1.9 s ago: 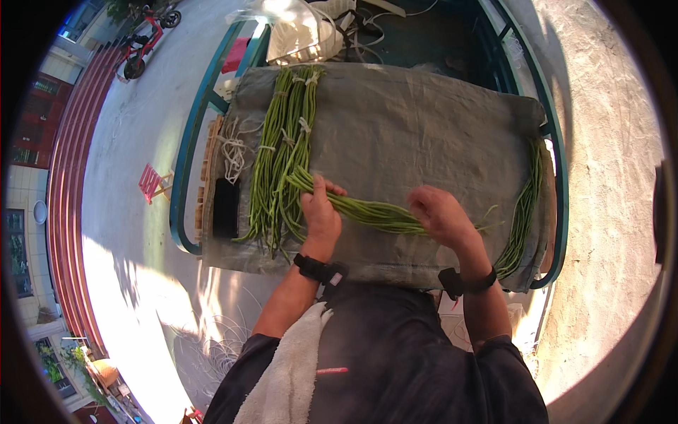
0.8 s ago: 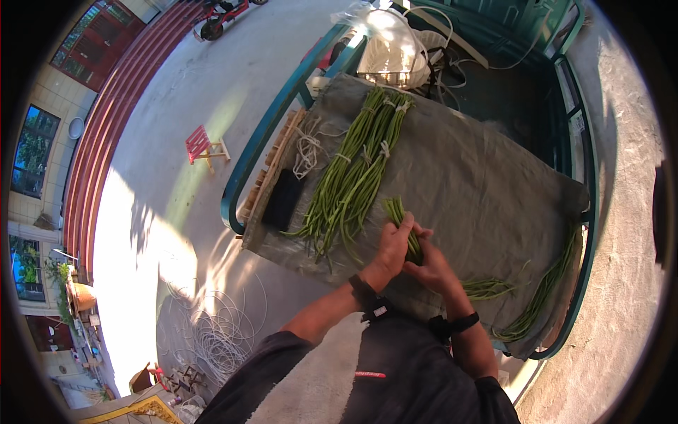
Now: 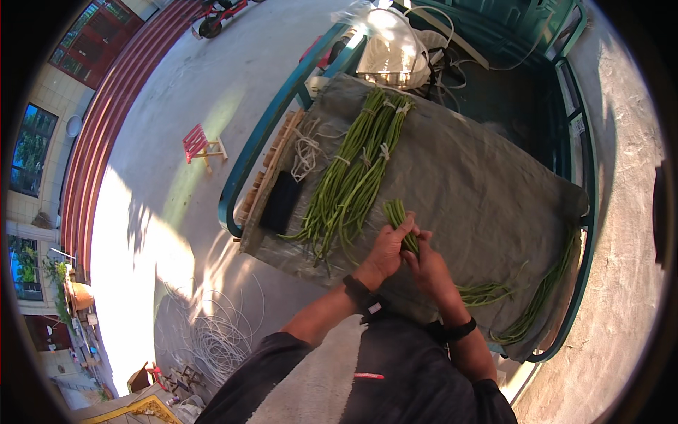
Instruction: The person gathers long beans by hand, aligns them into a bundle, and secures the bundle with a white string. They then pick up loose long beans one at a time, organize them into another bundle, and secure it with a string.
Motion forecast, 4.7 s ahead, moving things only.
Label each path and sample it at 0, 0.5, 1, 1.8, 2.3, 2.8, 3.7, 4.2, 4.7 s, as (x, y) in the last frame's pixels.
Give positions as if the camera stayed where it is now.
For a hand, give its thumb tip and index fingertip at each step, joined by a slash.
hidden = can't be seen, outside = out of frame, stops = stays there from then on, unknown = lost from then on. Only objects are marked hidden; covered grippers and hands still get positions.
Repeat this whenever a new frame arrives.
bundle of green long beans: (414, 252) (411, 254) (413, 263) (420, 276) (423, 278) (424, 281) (424, 281) (427, 280) (433, 283)
white string: hidden hidden hidden (332, 138) (315, 126) (288, 98) (463, 149) (451, 234) (454, 236)
left hand: (406, 213)/(413, 224) (403, 219)/(408, 223) (403, 227)/(413, 228) (407, 241)/(413, 233) (405, 229)/(415, 232) (403, 228)/(413, 231) (399, 227)/(408, 230) (423, 232)/(431, 226) (439, 237)/(447, 230)
right hand: (406, 250)/(414, 233) (403, 254)/(414, 233) (407, 260)/(419, 239) (336, 167)/(334, 160) (324, 128)/(313, 124) (291, 94)/(284, 92) (451, 134)/(450, 130) (436, 229)/(437, 226) (446, 233)/(442, 233)

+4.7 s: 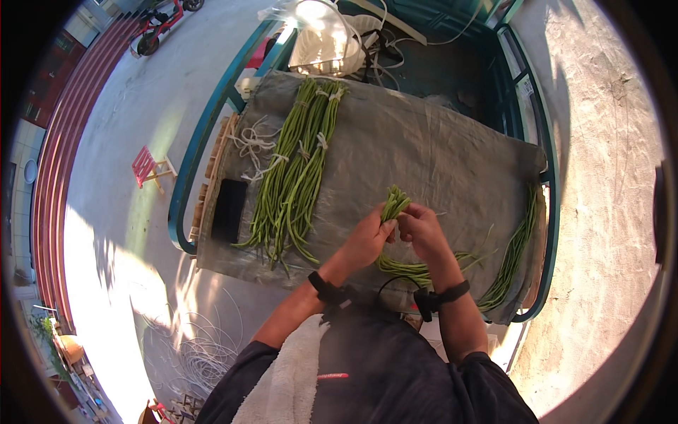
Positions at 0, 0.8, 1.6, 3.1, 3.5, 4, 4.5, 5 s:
bundle of green long beans: (394, 265) (399, 268) (398, 269) (393, 266) (389, 264) (384, 260) (383, 259) (380, 256)
white string: (408, 214) (404, 218) (399, 219) (388, 222) (377, 211) (366, 204) (357, 197) (349, 191)
left hand: (392, 218)/(399, 209) (391, 217)/(397, 211) (394, 219)/(402, 211) (385, 220)/(378, 212) (375, 212)/(361, 205) (368, 207)/(359, 202) (365, 201)/(359, 196) (357, 192)/(353, 202)
right hand: (398, 212)/(395, 213) (406, 215)/(407, 217) (400, 213)/(398, 213) (397, 226)/(399, 228) (389, 215)/(390, 212) (377, 203)/(376, 201) (355, 194)/(352, 190) (364, 197)/(360, 182)

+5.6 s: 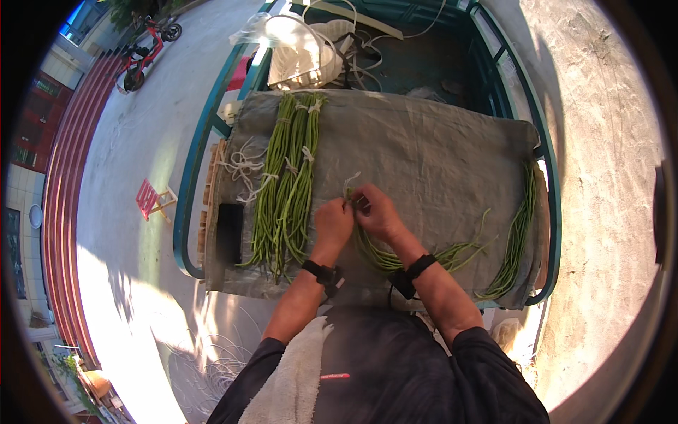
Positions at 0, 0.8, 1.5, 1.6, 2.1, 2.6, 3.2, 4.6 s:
white string: (347, 193) (338, 197) (335, 205) (336, 205) (341, 204) (338, 208) (340, 207) (344, 210)
left hand: (349, 200)/(345, 206) (341, 204)/(337, 202) (335, 209)/(330, 207) (336, 208)/(331, 207) (342, 206)/(337, 195) (336, 207)/(334, 203) (343, 209)/(341, 210) (335, 205)/(334, 206)
right hand: (357, 205)/(357, 193) (349, 205)/(348, 198) (342, 210)/(345, 205) (342, 211)/(345, 205) (342, 207)/(345, 203) (341, 209)/(344, 205) (347, 207)/(344, 203) (358, 206)/(363, 205)

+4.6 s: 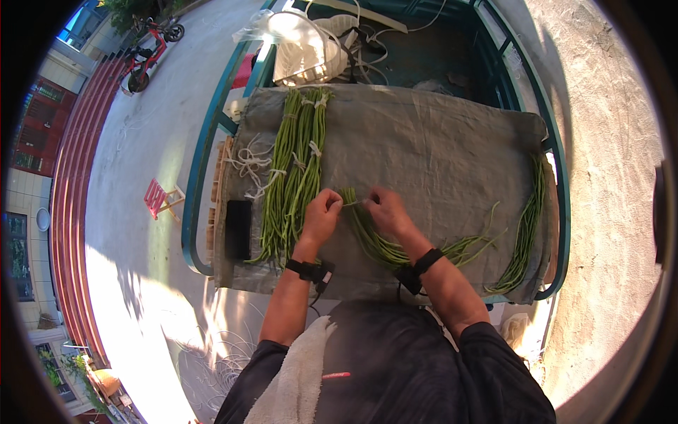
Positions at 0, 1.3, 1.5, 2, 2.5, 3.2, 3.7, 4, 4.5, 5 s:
left hand: (342, 200)/(342, 200) (344, 196)/(339, 198) (342, 197)/(337, 199) (342, 194)/(340, 197) (342, 211)/(337, 206) (344, 197)/(341, 194) (335, 195)/(333, 181) (344, 204)/(341, 192) (344, 203)/(340, 203) (343, 206)/(341, 207)
right hand: (365, 199)/(370, 199) (350, 203)/(350, 197) (347, 205)/(348, 199) (346, 202)/(348, 202) (350, 207)/(352, 205) (344, 207)/(343, 201) (345, 200)/(346, 204) (345, 198)/(347, 205) (349, 205)/(350, 199) (348, 205)/(349, 200)

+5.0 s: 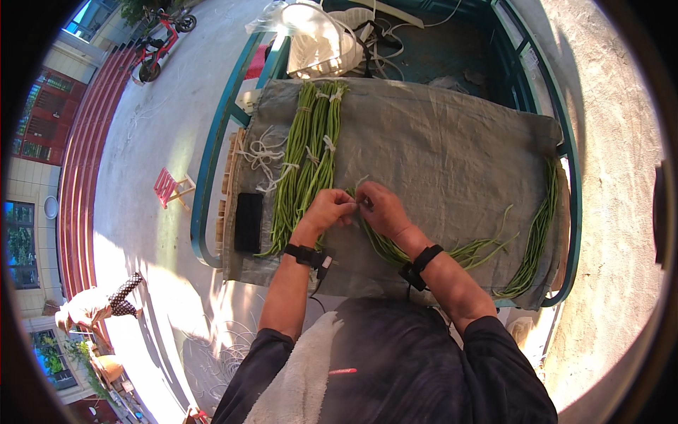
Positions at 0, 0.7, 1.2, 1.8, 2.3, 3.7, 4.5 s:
bundle of green long beans: (393, 252) (393, 252) (393, 252) (393, 252) (393, 252) (394, 259) (410, 255)
white string: (357, 199) (359, 198) (359, 199) (359, 201) (360, 202) (361, 203) (375, 185)
left hand: (356, 202)/(354, 203) (354, 200)/(352, 196) (355, 200)/(355, 194) (356, 200)/(357, 201) (357, 201)/(358, 202) (351, 201)/(344, 195) (301, 176)/(295, 171)
right hand: (361, 202)/(363, 197) (362, 201)/(362, 195) (363, 201)/(366, 196) (369, 204)/(371, 198) (366, 203)/(369, 199) (365, 225)/(380, 206) (382, 210)/(396, 201)

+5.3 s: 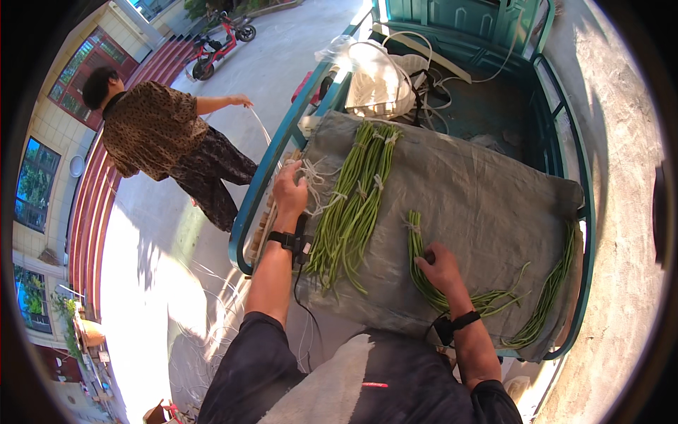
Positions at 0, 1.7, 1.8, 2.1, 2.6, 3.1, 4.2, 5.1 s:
bundle of green long beans: (434, 296) (434, 296) (434, 296) (434, 296) (434, 296) (425, 287) (514, 240) (447, 263)
white string: (413, 226) (413, 226) (413, 226) (413, 226) (413, 226) (413, 226) (558, 172) (498, 224)
white string: (306, 175) (390, 211) (394, 217) (410, 248) (506, 243) (457, 246) (553, 186) (490, 235)
left hand: (301, 174)/(299, 158) (379, 198)/(372, 180) (384, 202)/(377, 185) (387, 226)/(383, 216) (402, 267)/(399, 259) (409, 270)/(403, 259) (489, 277)/(489, 277) (434, 272)/(429, 284)
right hand: (419, 257)/(428, 252) (391, 244)/(387, 234) (391, 247)/(386, 240) (433, 255)/(425, 263) (490, 245)/(485, 249) (404, 244)/(423, 239) (525, 197)/(524, 195) (474, 233)/(473, 239)

